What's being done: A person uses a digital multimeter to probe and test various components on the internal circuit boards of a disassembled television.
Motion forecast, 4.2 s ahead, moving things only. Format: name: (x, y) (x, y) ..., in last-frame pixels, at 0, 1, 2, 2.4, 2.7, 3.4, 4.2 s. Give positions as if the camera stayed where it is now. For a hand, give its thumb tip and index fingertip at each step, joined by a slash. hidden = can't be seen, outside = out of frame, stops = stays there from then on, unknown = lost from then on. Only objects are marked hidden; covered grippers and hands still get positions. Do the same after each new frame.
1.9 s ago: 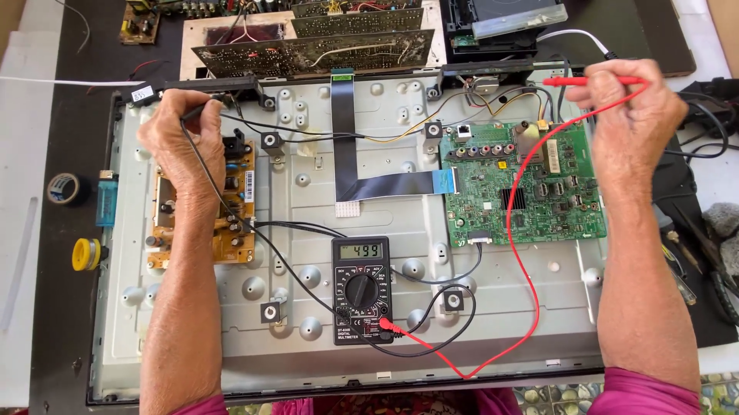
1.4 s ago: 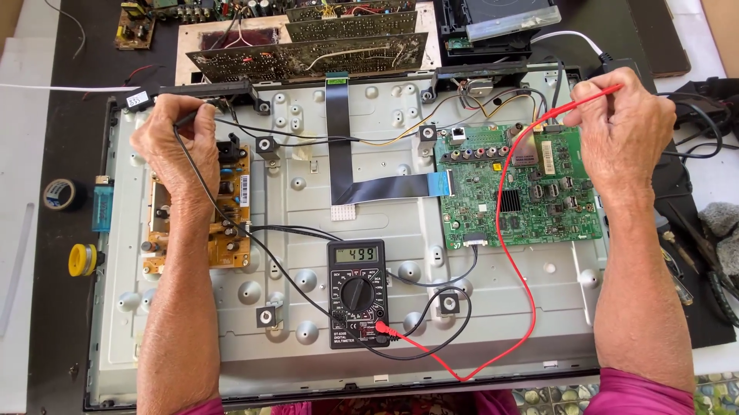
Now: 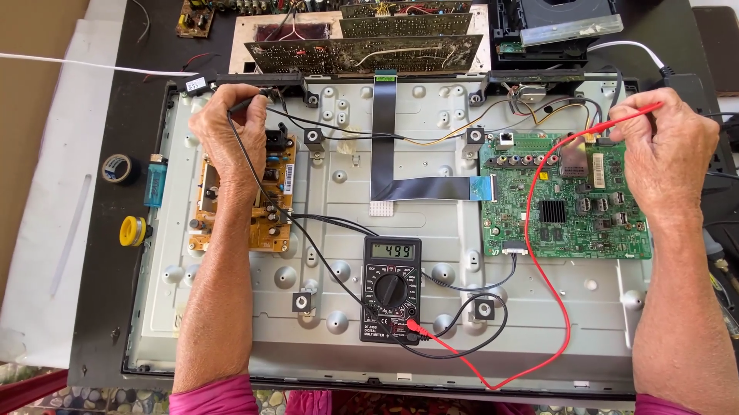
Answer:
red test probe with lead: (618, 122) (617, 121) (624, 122) (633, 122) (634, 119) (636, 122) (644, 125)
right hand: (633, 105)/(620, 117) (630, 105)/(618, 119) (637, 100)/(622, 113) (643, 107)/(624, 117) (650, 102)/(630, 115) (670, 117)/(648, 114) (679, 124)/(657, 115)

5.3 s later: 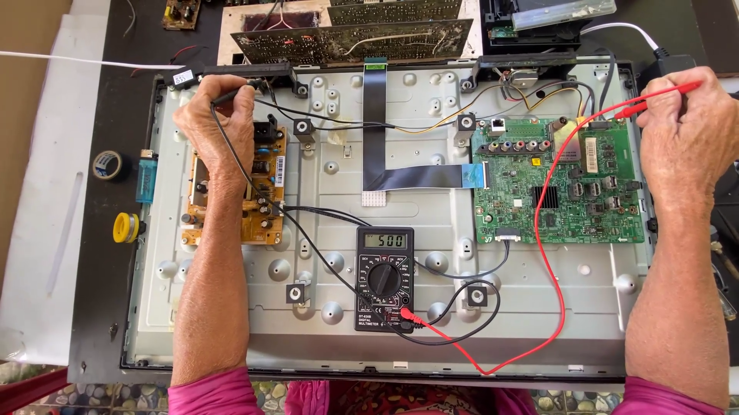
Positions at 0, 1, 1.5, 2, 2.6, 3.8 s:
red test probe with lead: (641, 107) (639, 108) (635, 108) (632, 109) (631, 109) (626, 108)
right hand: (665, 84)/(654, 90) (670, 95)/(652, 90) (667, 99)/(646, 96) (665, 97)/(641, 95) (663, 104)/(642, 96) (659, 96)/(640, 98)

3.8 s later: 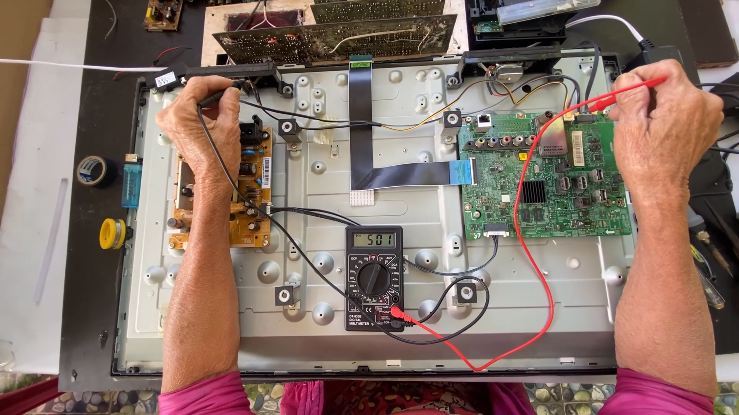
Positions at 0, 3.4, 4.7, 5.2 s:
black digital multimeter: (374, 278) (187, 209) (253, 201) (89, 168)
red test probe with lead: (610, 100) (559, 31) hidden (452, 99)
black test probe with lead: (215, 97) hidden (305, 266) (442, 110)
left hand: (231, 88)/(235, 88) (124, 213)/(180, 157) (157, 238)/(232, 153) outside/(40, 112)
right hand: (641, 88)/(623, 90) (411, 39)/(408, 55) (272, 212)/(274, 202) (422, 21)/(442, 36)

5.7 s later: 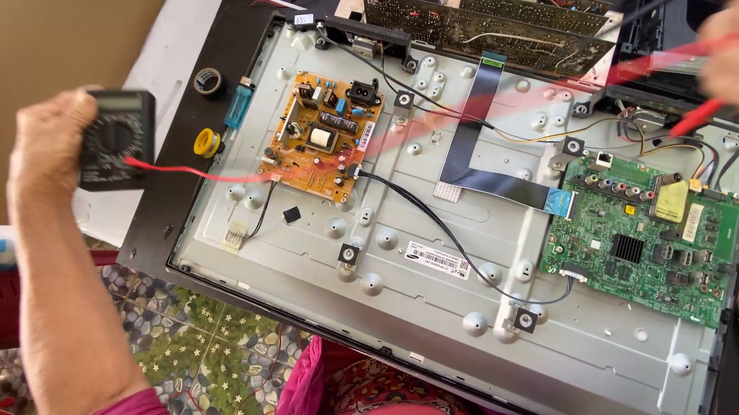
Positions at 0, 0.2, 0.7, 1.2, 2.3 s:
black digital multimeter: (113, 139) (142, 163) (174, 166) (186, 164) (186, 164)
red test probe with lead: (700, 115) (624, 153) (608, 114) (432, 81) hidden
black test probe with lead: (652, 77) (689, 38) (588, 109) hidden hidden
left hand: (103, 108)/(110, 98) (134, 132)/(139, 119) (156, 128)/(152, 116) (330, 180)/(320, 75) (185, 106)/(182, 102)
right hand: (708, 39)/(717, 67) (566, 75)/(552, 88) (489, 147)/(487, 115) (400, 27)/(391, 38) (594, 159)/(571, 130)

